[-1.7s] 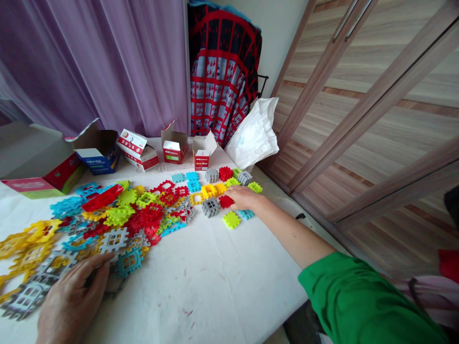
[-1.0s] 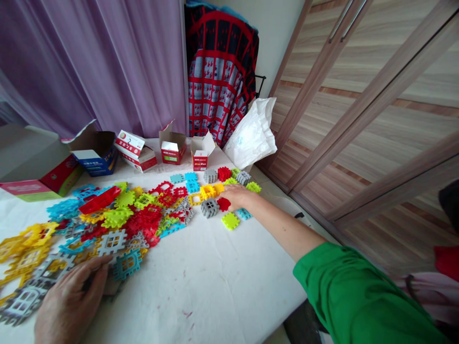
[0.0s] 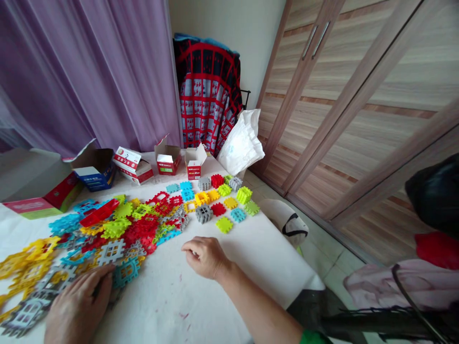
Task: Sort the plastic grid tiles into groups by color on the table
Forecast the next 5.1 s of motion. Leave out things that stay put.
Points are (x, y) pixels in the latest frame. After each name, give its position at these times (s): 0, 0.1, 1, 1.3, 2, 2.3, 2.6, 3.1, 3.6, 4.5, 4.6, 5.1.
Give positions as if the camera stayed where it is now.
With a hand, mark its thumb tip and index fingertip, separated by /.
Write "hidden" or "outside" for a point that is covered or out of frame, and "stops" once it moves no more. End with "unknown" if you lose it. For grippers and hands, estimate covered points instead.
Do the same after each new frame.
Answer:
lime green grid tile: (115, 227) (115, 227) (115, 227) (115, 227) (115, 227) (115, 227) (115, 227) (115, 227) (117, 238) (223, 224) stops
left hand: (106, 277)/(113, 268) (108, 277)/(115, 268) (114, 280)/(120, 272) (119, 280)/(126, 273) (113, 258)/(118, 251) (117, 233)/(114, 225) (121, 246)/(125, 242) (58, 276)/(69, 266) (57, 275)/(69, 263) (62, 277)/(69, 271) (63, 277)/(69, 271) (65, 275)/(71, 268)
right hand: (188, 251)/(179, 253) (185, 259)/(175, 260) (190, 250)/(182, 250) (189, 249)/(182, 250) (171, 236)/(165, 236) (172, 235)/(167, 236) (171, 235)/(167, 236) (158, 240)/(152, 238) (118, 246)/(123, 230) (226, 230)/(229, 223) stops

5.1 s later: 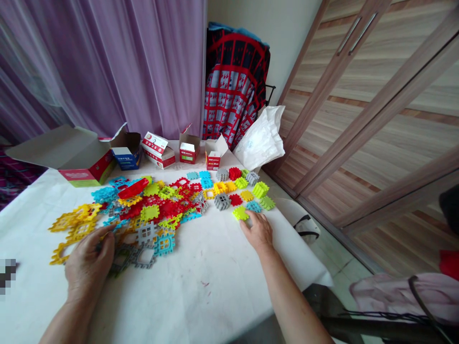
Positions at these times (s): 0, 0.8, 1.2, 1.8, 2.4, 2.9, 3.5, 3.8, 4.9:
lime green grid tile: (149, 213) (149, 213) (149, 213) (149, 213) (154, 216) (158, 234) (159, 236) (163, 235) (241, 213)
left hand: (111, 234)/(114, 229) (113, 233)/(116, 229) (112, 235)/(117, 229) (111, 235)/(119, 230) (120, 231)/(124, 223) (148, 243)/(152, 230) (144, 242)/(150, 234) (142, 242)/(150, 234) (125, 232)/(128, 231)
right hand: (243, 220)/(244, 213) (242, 220)/(244, 211) (243, 220)/(245, 211) (169, 217)/(163, 208) (155, 215)/(156, 212) (161, 232)/(162, 223) (167, 246)/(167, 225) (171, 243)/(174, 225) (244, 218)/(250, 213)

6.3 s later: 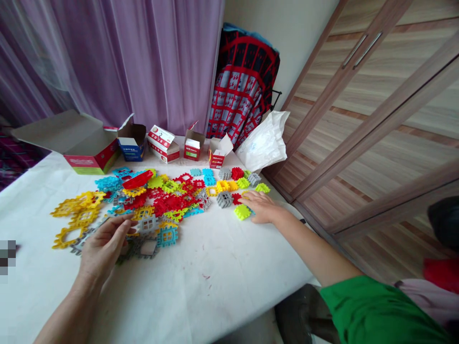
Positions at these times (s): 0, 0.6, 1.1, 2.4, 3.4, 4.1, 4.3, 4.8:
left hand: (133, 221)/(133, 218) (134, 220)/(133, 218) (135, 220)/(133, 218) (134, 221)/(132, 217) (130, 222)/(130, 218) (132, 229)/(134, 221) (135, 230)/(137, 224) (135, 231)/(136, 227)
right hand: (254, 217)/(239, 203) (247, 218)/(237, 208) (246, 219)/(237, 208) (248, 218)/(238, 208) (237, 212)/(232, 211) (195, 221)/(191, 221) (194, 220)/(190, 220) (195, 216)/(190, 217)

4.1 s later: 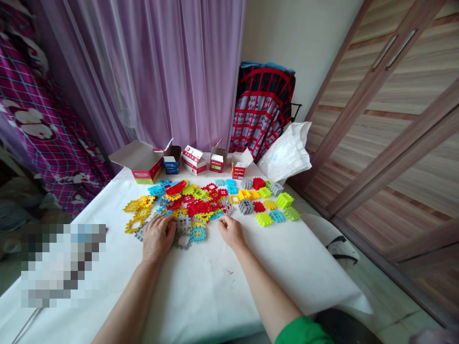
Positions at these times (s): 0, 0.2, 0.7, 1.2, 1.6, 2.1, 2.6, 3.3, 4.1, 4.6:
long red plastic piece: (176, 188) (176, 188) (176, 188) (176, 188) (176, 188) (165, 193) (153, 198) (159, 197) stops
left hand: (173, 223)/(174, 218) (175, 224)/(176, 220) (176, 225)/(175, 224) (173, 218)/(172, 222) (184, 201)/(185, 196) (183, 192)/(182, 191) (184, 188)/(181, 183) unknown
right hand: (220, 223)/(217, 223) (220, 222)/(216, 222) (220, 219)/(216, 219) (220, 213)/(217, 214) (222, 208)/(218, 210) (220, 210)/(216, 213) (219, 211)/(215, 213) (219, 209)/(215, 211) (208, 220)/(206, 210) (214, 220)/(210, 210)

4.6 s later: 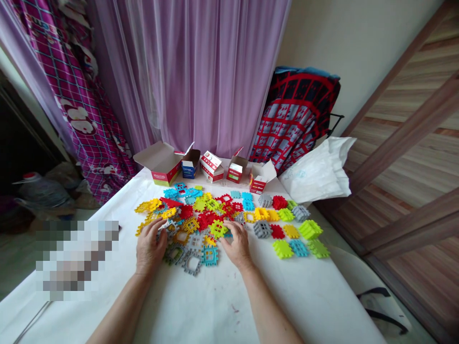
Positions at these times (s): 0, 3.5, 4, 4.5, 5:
lime green lattice tile: (219, 229) (313, 224) stops
right hand: (225, 237)/(222, 225) (317, 228)/(322, 226) (316, 229)/(323, 223) (325, 216)/(320, 213) (227, 213)/(225, 209)

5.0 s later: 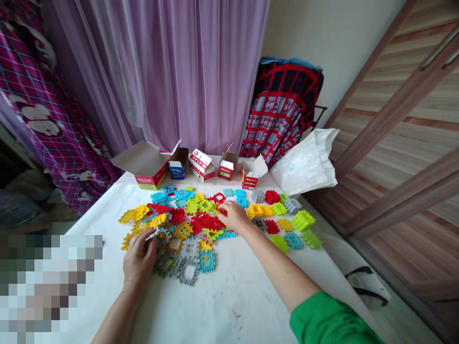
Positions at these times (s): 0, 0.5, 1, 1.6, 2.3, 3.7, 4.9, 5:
lime green frame tile: (207, 205) (207, 205) (207, 205) (205, 208) (210, 207) (294, 210) (302, 216) (302, 215)
right hand: (220, 214)/(218, 210) (209, 211)/(208, 204) (211, 212)/(198, 208) (210, 216)/(207, 207) (205, 212)/(213, 203) (285, 214)/(290, 208) (306, 217)/(312, 212) (307, 217)/(313, 212)

